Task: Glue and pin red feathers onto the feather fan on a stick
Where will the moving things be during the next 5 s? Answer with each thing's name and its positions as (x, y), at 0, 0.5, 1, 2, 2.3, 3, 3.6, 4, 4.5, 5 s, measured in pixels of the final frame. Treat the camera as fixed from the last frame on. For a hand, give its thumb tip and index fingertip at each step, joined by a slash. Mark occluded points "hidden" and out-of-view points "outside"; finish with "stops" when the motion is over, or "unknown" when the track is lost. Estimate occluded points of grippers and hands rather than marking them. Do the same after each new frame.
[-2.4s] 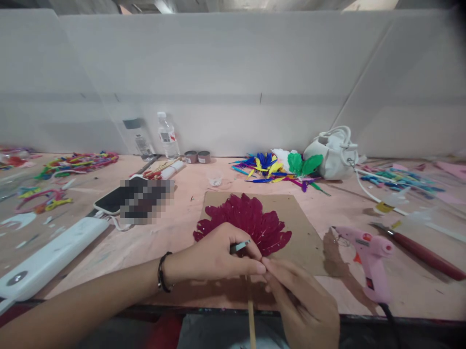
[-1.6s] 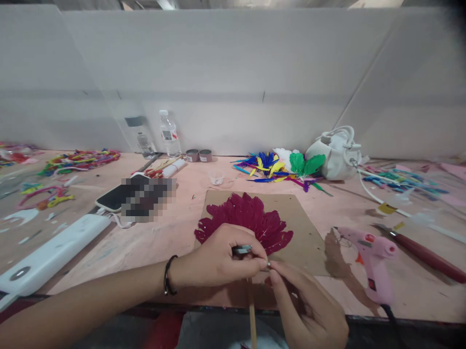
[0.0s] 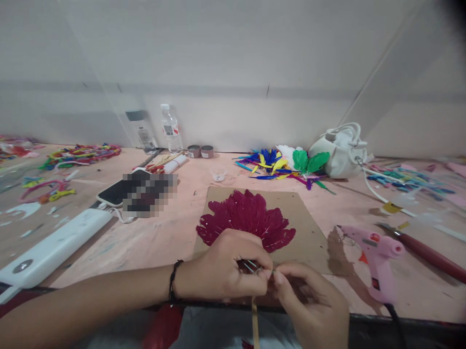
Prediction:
light blue tweezers: (249, 265) (251, 265) (247, 261) (248, 275) (247, 268) (248, 274) (246, 267) (250, 273) (242, 263) (244, 258)
tiny shiny bead: hidden hidden (268, 264) (271, 273) (271, 269) (273, 274) (275, 278) (275, 282) hidden hidden
left hand: (271, 277)/(270, 286) (272, 267)/(269, 279) (265, 270)/(264, 282) (271, 279)/(264, 290) (267, 272)/(266, 283) (268, 279)/(266, 292) (265, 282)/(267, 292) (266, 287)/(267, 298) (264, 283)/(240, 287) (264, 276)/(247, 280)
right hand: (275, 273)/(271, 280) (279, 270)/(271, 270) (274, 270)/(267, 271) (273, 274)/(269, 283) (272, 272)/(270, 274) (274, 274)/(271, 287) (278, 274)/(274, 281) (282, 272)/(280, 280) (284, 273)/(281, 278) (282, 268)/(277, 276)

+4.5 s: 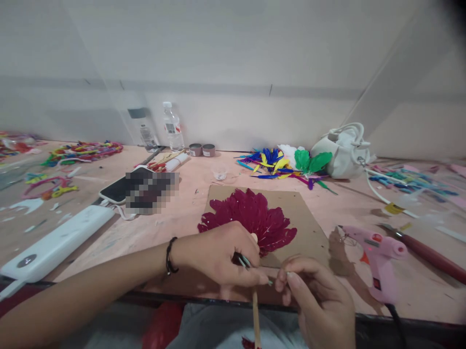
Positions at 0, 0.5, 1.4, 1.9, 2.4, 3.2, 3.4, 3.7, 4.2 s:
light blue tweezers: (244, 261) (246, 256) (249, 245) (258, 281) (254, 274) (250, 253) (248, 251) (257, 251) (277, 262)
left hand: (266, 281)/(242, 284) (265, 274)/(249, 278) (270, 269)/(272, 273) (273, 271)/(261, 284) (275, 276)/(270, 284) (252, 267)/(261, 279) (263, 264)/(255, 280) (274, 274)/(269, 263) (271, 264)/(277, 267)
right hand: (285, 271)/(283, 276) (283, 267)/(278, 275) (280, 272)/(273, 274) (275, 274)/(272, 271) (276, 274)/(273, 277) (282, 270)/(277, 277) (281, 269)/(277, 276) (284, 265)/(280, 276) (286, 263)/(281, 272)

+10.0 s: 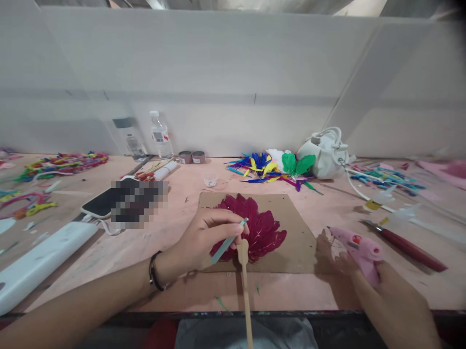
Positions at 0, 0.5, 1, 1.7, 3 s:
light blue tweezers: (226, 244) (215, 220) (215, 186) (241, 217) (242, 234)
tiny shiny bead: (246, 220) (224, 192) (218, 180) (245, 216) (244, 234)
left hand: (245, 229)/(247, 238) (227, 199)/(228, 206) (219, 187)/(221, 193) (239, 217)/(246, 217) (241, 233)/(243, 237)
right hand: (348, 253)/(353, 256) (347, 259)/(361, 271) unknown

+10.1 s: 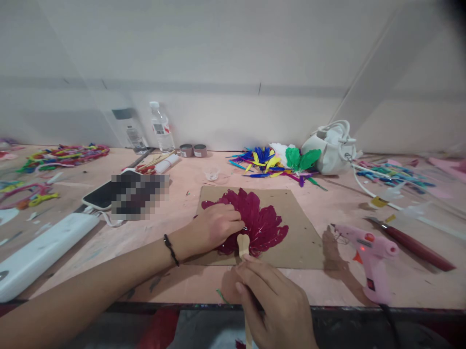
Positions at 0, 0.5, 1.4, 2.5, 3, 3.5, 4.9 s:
light blue tweezers: (243, 228) (243, 228) hidden hidden hidden (205, 159) (208, 160)
left hand: (241, 229)/(243, 232) (242, 230)/(243, 233) (243, 230)/(242, 235) (242, 229)/(241, 232) (224, 191)/(228, 190) (206, 161)/(207, 160) (207, 167)/(205, 168)

